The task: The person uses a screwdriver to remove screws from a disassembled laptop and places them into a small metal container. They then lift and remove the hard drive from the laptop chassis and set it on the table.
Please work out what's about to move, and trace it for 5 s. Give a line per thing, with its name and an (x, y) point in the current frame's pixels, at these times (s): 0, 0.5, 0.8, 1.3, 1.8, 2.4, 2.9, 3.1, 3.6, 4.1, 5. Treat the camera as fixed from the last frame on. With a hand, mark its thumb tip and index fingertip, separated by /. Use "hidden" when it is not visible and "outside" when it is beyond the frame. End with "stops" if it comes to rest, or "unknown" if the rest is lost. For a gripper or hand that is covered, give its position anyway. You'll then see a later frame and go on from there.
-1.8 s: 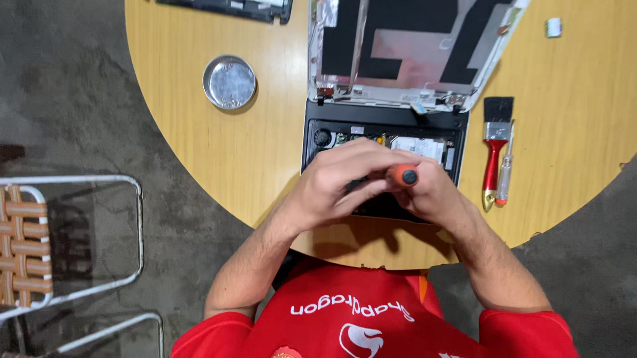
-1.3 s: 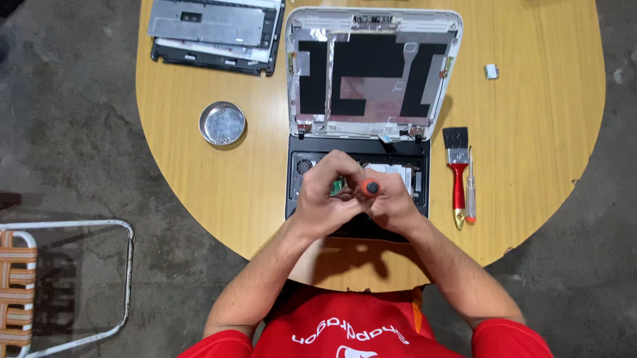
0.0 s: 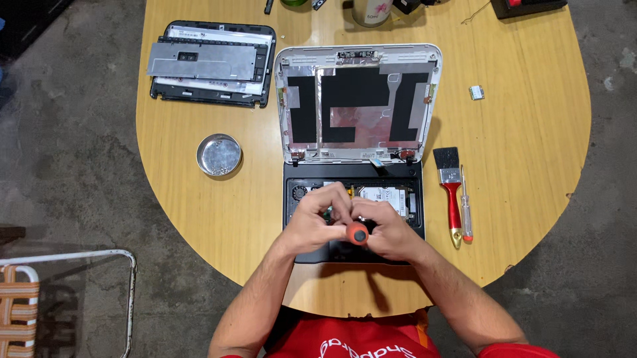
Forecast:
long orange-handled screwdriver: (355, 233) (361, 204) (397, 165) (417, 151) (407, 152) (400, 163) (397, 165) (398, 164) (400, 163) (438, 135) (425, 146)
left hand: (361, 236)/(351, 224) (346, 209)/(348, 207) (325, 199)/(326, 193) (342, 226)/(340, 216) (335, 220)/(335, 217) (223, 193)/(223, 190) (209, 172)/(207, 172) (209, 172)/(206, 170) (214, 174)/(210, 170) (286, 217)/(286, 211) (271, 204)/(272, 204)
right hand: (343, 235)/(343, 229) (352, 217)/(347, 215) (364, 200)/(357, 193) (383, 187)/(379, 179) (376, 189)/(372, 180) (362, 197)/(361, 189) (364, 194)/(365, 189) (364, 193)/(366, 189) (359, 196)/(365, 187) (385, 160)/(395, 153) (377, 162)/(388, 160)

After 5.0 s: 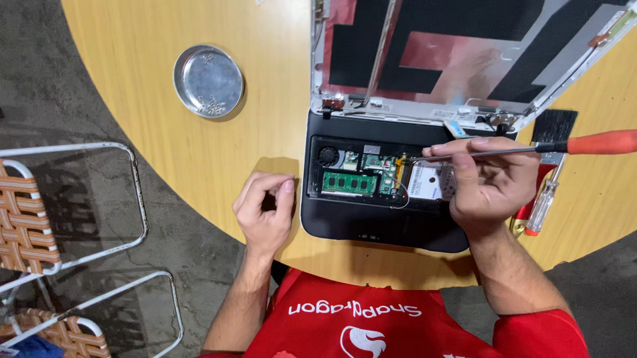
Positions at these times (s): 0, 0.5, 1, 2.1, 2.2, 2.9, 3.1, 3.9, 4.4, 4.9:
long orange-handled screwdriver: (562, 146) (382, 176) (349, 209) (307, 228) (301, 224) (301, 230) (302, 242) (329, 225) (398, 149) (422, 130)
left hand: (288, 179)/(290, 178) (277, 191)/(281, 189) (273, 199)/(277, 197) (316, 248)/(319, 246) (311, 241)/(313, 241) (311, 241)/(312, 245) (318, 244)/(307, 246) (321, 226)/(319, 234) (287, 205)/(280, 196) (313, 202)/(307, 199)
right hand: (460, 147)/(480, 149) (325, 194)/(329, 184) (304, 212)/(307, 217) (308, 225)/(313, 222) (308, 223)/(312, 222) (308, 221)/(303, 216) (301, 233)/(302, 228) (312, 222)/(317, 225) (328, 191)/(324, 170) (348, 176)/(350, 154)

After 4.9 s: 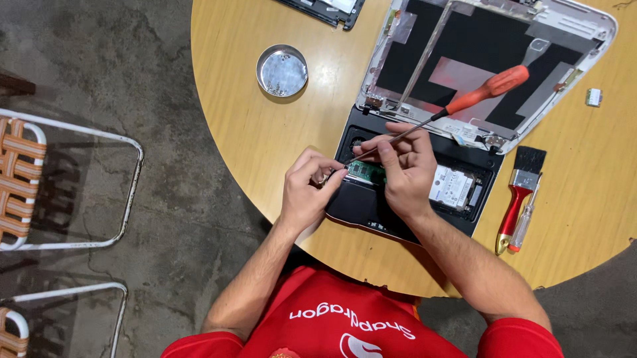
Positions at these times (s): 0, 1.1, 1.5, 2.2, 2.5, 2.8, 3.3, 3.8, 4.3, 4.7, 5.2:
long orange-handled screwdriver: (446, 111) (437, 111) (429, 111) (470, 104) (566, 159) (579, 201) (583, 206) (582, 191) (578, 172) (571, 168) (570, 168)
left hand: (345, 170)/(342, 164) (275, 95)/(272, 88) (272, 88)/(270, 84) (268, 88)/(268, 86) (290, 120)/(290, 121) (349, 167)/(349, 166) (354, 160)/(355, 155) (364, 160)/(363, 156) (402, 164)/(410, 156) (406, 156)/(415, 156) (404, 157)/(413, 162)
right hand: (384, 143)/(388, 127) (376, 145)/(381, 128) (375, 149)/(380, 139) (407, 139)/(416, 133) (497, 185)/(509, 182) (507, 216)/(517, 216) (508, 222)/(522, 222) (509, 211)/(520, 208) (549, 205)/(560, 194) (550, 202)/(563, 201) (526, 217)/(542, 216)

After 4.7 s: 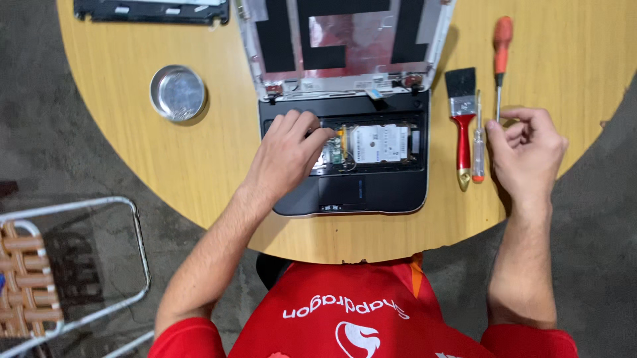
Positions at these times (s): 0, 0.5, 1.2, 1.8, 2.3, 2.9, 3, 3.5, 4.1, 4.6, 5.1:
laptop hard drive: (380, 144) (380, 144) (380, 144) (380, 144) (380, 144) (377, 143) (377, 143) (378, 143) (378, 144) (380, 148) (396, 146)
left hand: (321, 135)/(330, 132) (319, 137)/(335, 136) (325, 142)/(338, 135) (331, 146)/(333, 129) (337, 138)/(340, 131) (344, 136)/(346, 131) (342, 139)/(344, 131) (322, 156)/(321, 150) (318, 154)/(320, 148) stops
right hand: (493, 120)/(503, 115) (467, 148)/(481, 142) (466, 144)/(477, 139) (411, 152)/(426, 149) (403, 139)/(419, 153) (407, 135)/(420, 152) (408, 135)/(420, 150) (410, 135)/(419, 148) (419, 136)/(423, 152) (429, 141)/(428, 154) (399, 152)/(444, 126)

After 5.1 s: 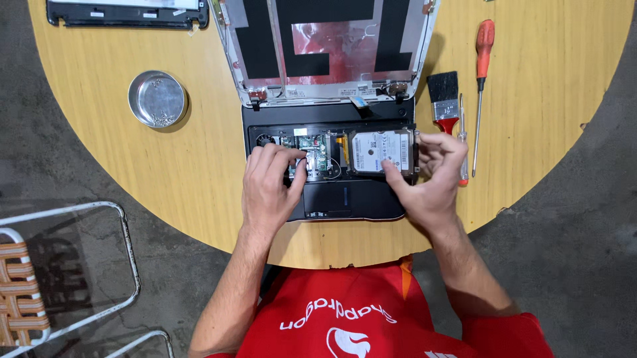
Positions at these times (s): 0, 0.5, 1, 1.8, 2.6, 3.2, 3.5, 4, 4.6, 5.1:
laptop hard drive: (380, 152) (406, 200) (464, 165) (525, 7) outside outside stops
small white wireless card: outside outside outside outside outside (505, 5) (501, 7) outside stops
left hand: (301, 161)/(304, 156) (391, 214)/(391, 184) (456, 172)/(458, 154) (493, 167)/(500, 142) (490, 179)/(491, 152) (496, 173)/(498, 151) (494, 173)/(495, 152) (495, 170)/(494, 153) (498, 166)/(503, 152) (382, 217)/(388, 202)
right hand: (384, 159)/(428, 132) (408, 182)/(422, 157) (493, 171)/(519, 136) (555, 9)/outside (519, 1)/outside (489, 14)/outside (501, 14)/outside outside (574, 109)/(558, 121) (534, 135)/(521, 152)

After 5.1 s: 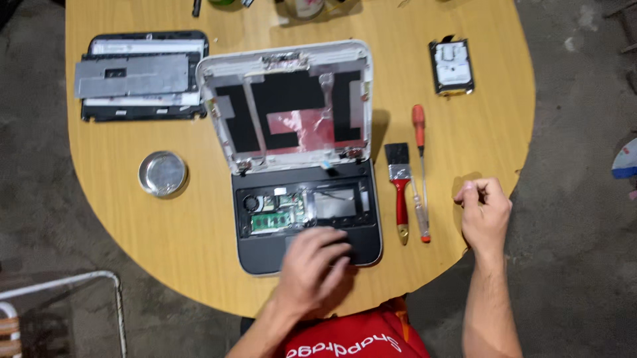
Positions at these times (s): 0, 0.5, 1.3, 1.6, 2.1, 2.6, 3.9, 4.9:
small clear-handled screwdriver: (419, 207) (419, 207) (419, 207) (419, 207) (419, 207) (419, 207) (419, 207) (434, 212)
left hand: (347, 260)/(350, 246) (286, 244)/(275, 225) (277, 241)/(269, 224) (276, 238)/(269, 224) (229, 230)/(232, 226) (227, 232)/(232, 227) (227, 230)/(225, 222) (371, 268)/(366, 209)
right hand: (471, 181)/(465, 196) (420, 187)/(429, 192) (435, 191)/(431, 188) (425, 188)/(425, 187) (423, 187)/(423, 188) (423, 187)/(422, 186) (420, 183)/(420, 185) (436, 220)/(445, 221)

